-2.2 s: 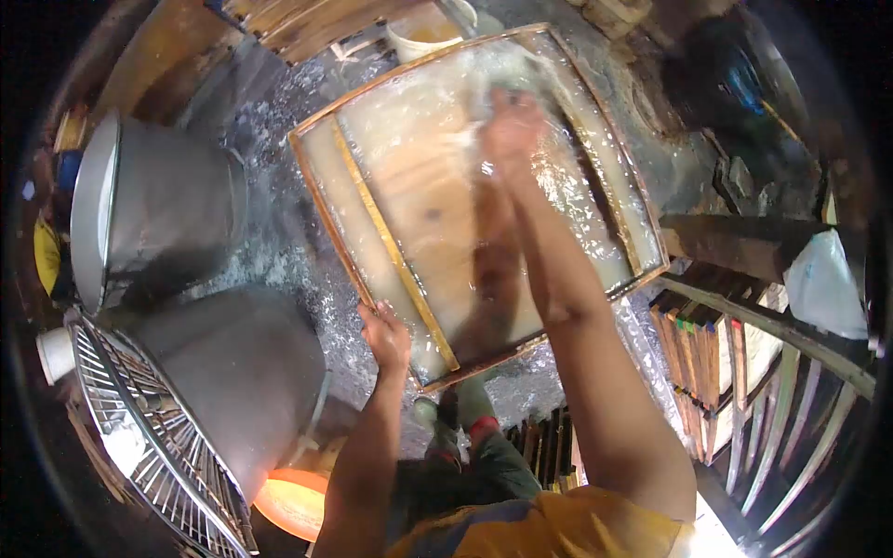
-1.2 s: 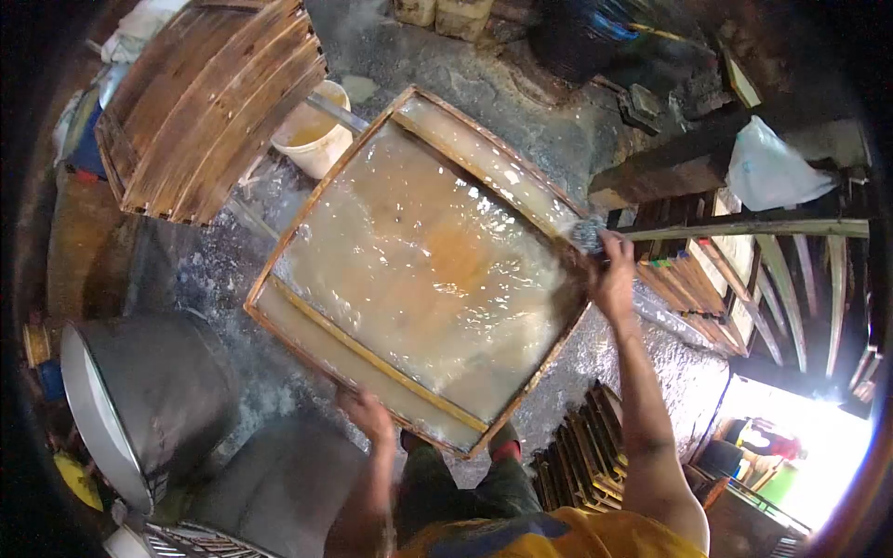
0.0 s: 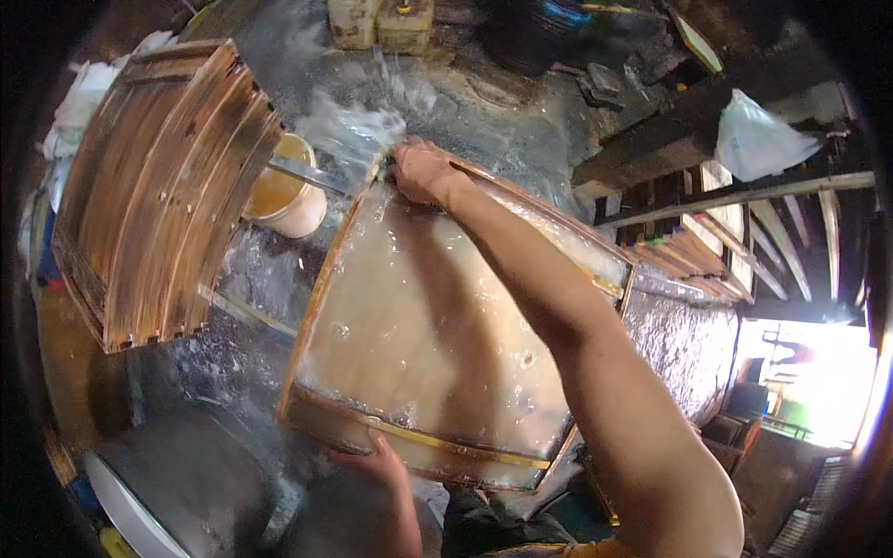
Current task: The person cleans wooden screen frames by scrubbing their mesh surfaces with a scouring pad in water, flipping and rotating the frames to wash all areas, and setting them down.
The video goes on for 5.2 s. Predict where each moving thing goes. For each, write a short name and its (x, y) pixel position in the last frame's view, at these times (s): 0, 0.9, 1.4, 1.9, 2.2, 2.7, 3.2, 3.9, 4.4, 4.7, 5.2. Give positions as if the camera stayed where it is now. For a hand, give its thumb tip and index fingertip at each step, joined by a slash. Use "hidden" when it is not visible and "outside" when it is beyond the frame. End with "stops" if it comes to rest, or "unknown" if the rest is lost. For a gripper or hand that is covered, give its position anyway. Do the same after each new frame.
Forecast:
square wooden tray with two crossbars: (449, 328) (450, 320) (444, 322) (431, 321) (427, 326) (442, 328) (458, 325) (474, 332) (460, 331) (461, 329) (448, 335)
steel wool scouring pad: (398, 160) (490, 196) (439, 173) (445, 177) (398, 160) (472, 192) (610, 264) (478, 343) (465, 269) (413, 381) (356, 278)
right hand: (402, 167)/(405, 165) (486, 202)/(490, 164) (443, 184)/(435, 151) (472, 192)/(451, 158) (407, 179)/(401, 156) (480, 206)/(488, 195) (609, 272)/(620, 266) (476, 363)/(473, 333) (451, 286)/(470, 257) (433, 401)/(413, 375) (347, 293)/(354, 266)

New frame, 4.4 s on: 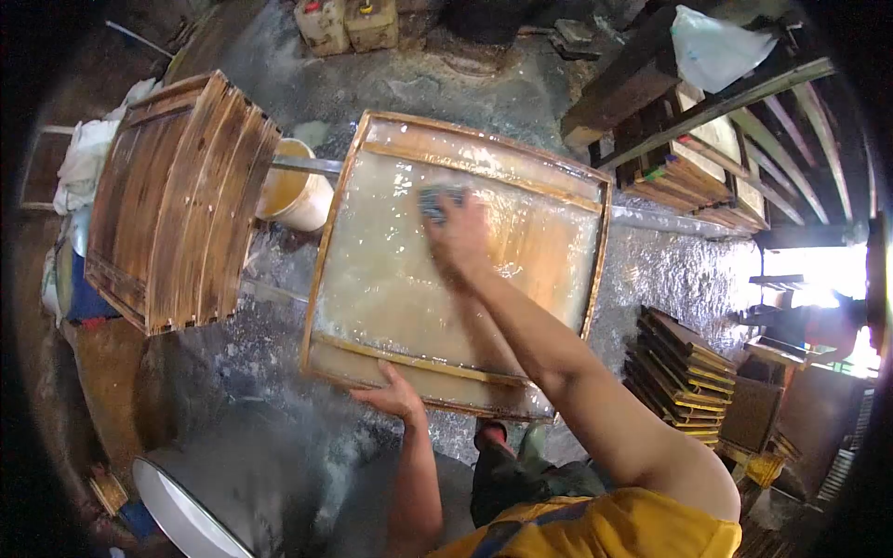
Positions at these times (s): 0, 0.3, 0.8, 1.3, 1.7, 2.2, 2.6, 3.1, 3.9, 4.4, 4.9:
steel wool scouring pad: (441, 204) (413, 311) (353, 229) (481, 323) (408, 271) (477, 211) (519, 303) (416, 276) (396, 169) (552, 220) (539, 302)
right hand: (431, 220)/(444, 193) (435, 329)/(411, 304) (347, 243)/(350, 221) (488, 339)/(483, 320) (412, 286)/(410, 264) (469, 225)/(475, 202) (524, 317)/(523, 298) (423, 291)/(419, 274) (391, 184)/(391, 170) (549, 238)/(554, 219) (544, 317)/(545, 297)

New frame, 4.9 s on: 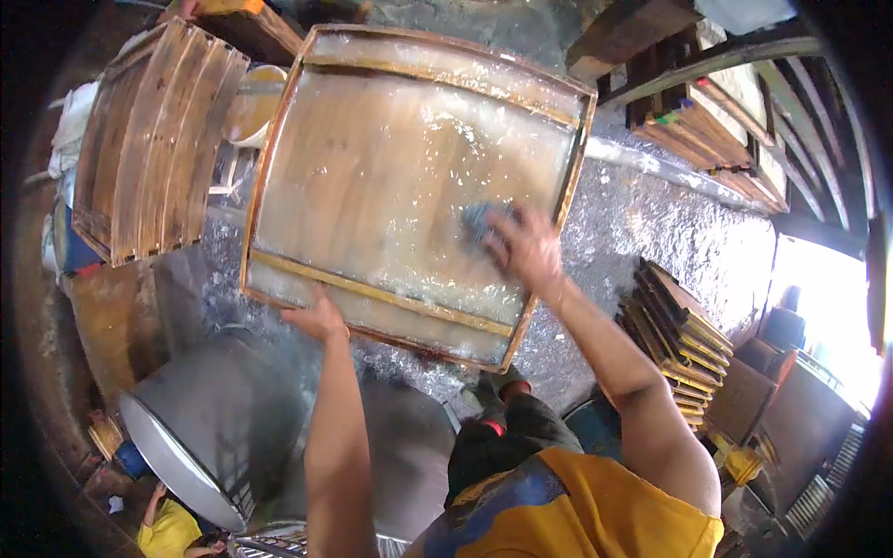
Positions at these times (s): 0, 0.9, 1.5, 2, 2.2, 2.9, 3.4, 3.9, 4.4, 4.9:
square wooden tray with two crossbars: (416, 188) (409, 189) (411, 194) (411, 200) (405, 197) (386, 195) (398, 180) (405, 173) (367, 178) (411, 191)
steel wool scouring pad: (487, 223) (501, 195) (494, 227) (481, 245) (446, 283) (434, 166) (424, 208) (286, 141) (470, 294) (421, 380)
left hand: (315, 282)/(286, 299) (316, 279)/(283, 300) (316, 277)/(284, 298) (316, 279)/(288, 300) (315, 279)/(285, 299) (312, 281)/(282, 301) (312, 283)/(278, 300) (316, 283)/(286, 300) (301, 330)/(308, 330) (263, 277)/(275, 253)
right hand: (491, 242)/(495, 219) (494, 210)/(507, 190) (492, 247)/(503, 223) (479, 267)/(491, 245) (448, 301)/(451, 277) (431, 180)/(443, 158) (437, 233)/(427, 204) (294, 158)/(286, 145) (457, 307)/(482, 299) (424, 371)/(427, 385)

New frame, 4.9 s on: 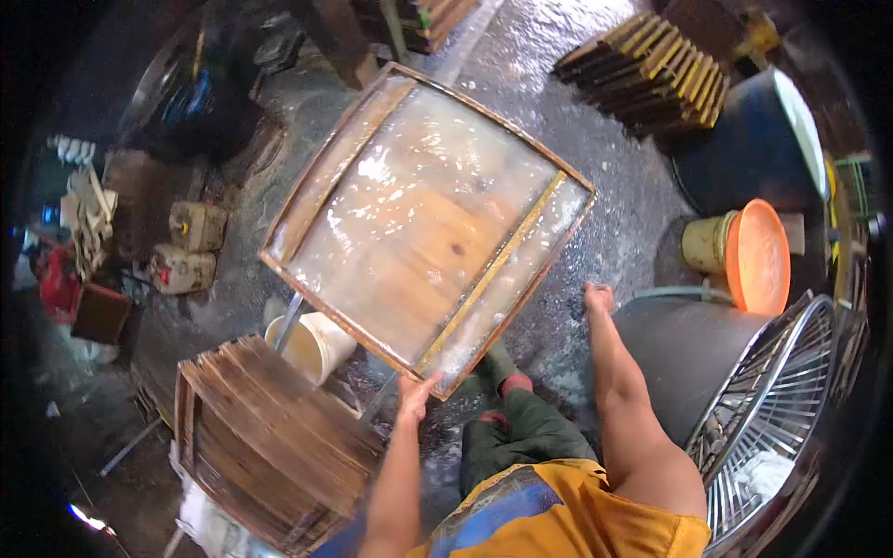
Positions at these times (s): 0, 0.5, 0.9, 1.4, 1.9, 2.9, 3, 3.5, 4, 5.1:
steel wool scouring pad: (594, 289) (532, 190) (516, 184) (542, 172) (547, 168) (514, 177) (522, 175) (486, 235) (411, 325) (524, 233)
left hand: (442, 374)/(427, 357) (408, 330)/(369, 316) (524, 204)/(505, 166) (536, 188)/(551, 159) (543, 180)/(558, 170) (512, 189)/(526, 175) (521, 187)/(535, 172) (480, 251)/(497, 234) (412, 333)/(423, 310) (388, 385)/(385, 376)
right hand: (587, 282)/(601, 286) (537, 189)/(556, 183) (558, 216)/(582, 207) (561, 220)/(579, 208) (560, 221)/(576, 207) (556, 220)/(575, 208) (556, 220)/(576, 208) (558, 219)/(577, 208) (534, 273)/(556, 255) (515, 246)/(533, 220)

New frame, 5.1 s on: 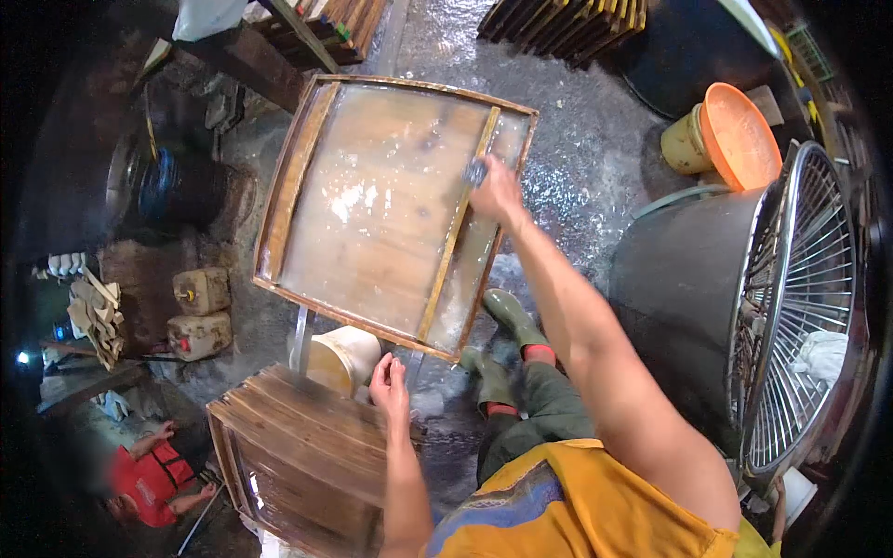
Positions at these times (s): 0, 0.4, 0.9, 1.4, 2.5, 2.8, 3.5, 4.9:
steel wool scouring pad: (477, 173) (435, 311) (498, 138) (496, 129) (502, 116) (494, 129) (457, 255) hidden
left hand: (395, 361)/(392, 354) (408, 352)/(391, 347) (439, 340)/(431, 335) (431, 339)/(429, 338) (431, 341)/(423, 338) (437, 345)/(424, 339) (444, 340)/(432, 330) (449, 343)/(439, 332)
right hand: (473, 187)/(482, 159) (441, 330)/(444, 298) (511, 150)/(501, 121) (505, 120)/(504, 113) (513, 114)/(511, 110) (503, 129)/(502, 121) (461, 263)/(461, 256) (545, 222)/(552, 231)

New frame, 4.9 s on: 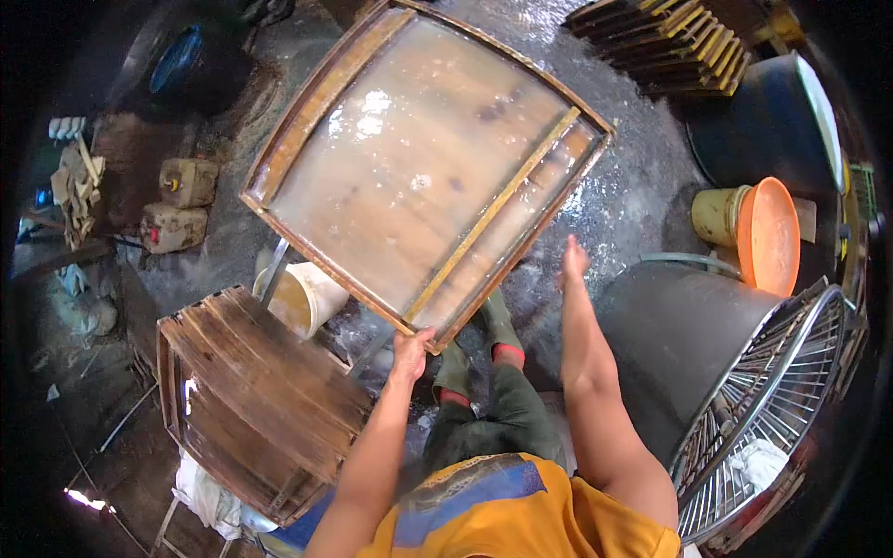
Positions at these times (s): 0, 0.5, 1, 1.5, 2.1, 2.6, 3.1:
square wooden tray with two crossbars: (423, 165) (418, 165) (414, 188) (416, 181) (407, 194) (401, 193) (386, 224)
left hand: (433, 330)/(425, 314) (431, 334)/(426, 322) (381, 347)/(381, 339) (321, 342)/(338, 330) (307, 420)/(350, 385) (321, 360)/(343, 342) (348, 365)/(373, 356)
right hand: (566, 236)/(568, 246) (598, 128)/(593, 116) (599, 197)/(595, 184) (597, 190)/(589, 194) (610, 180)/(600, 186) (592, 197)/(590, 209) (560, 191)/(566, 204)

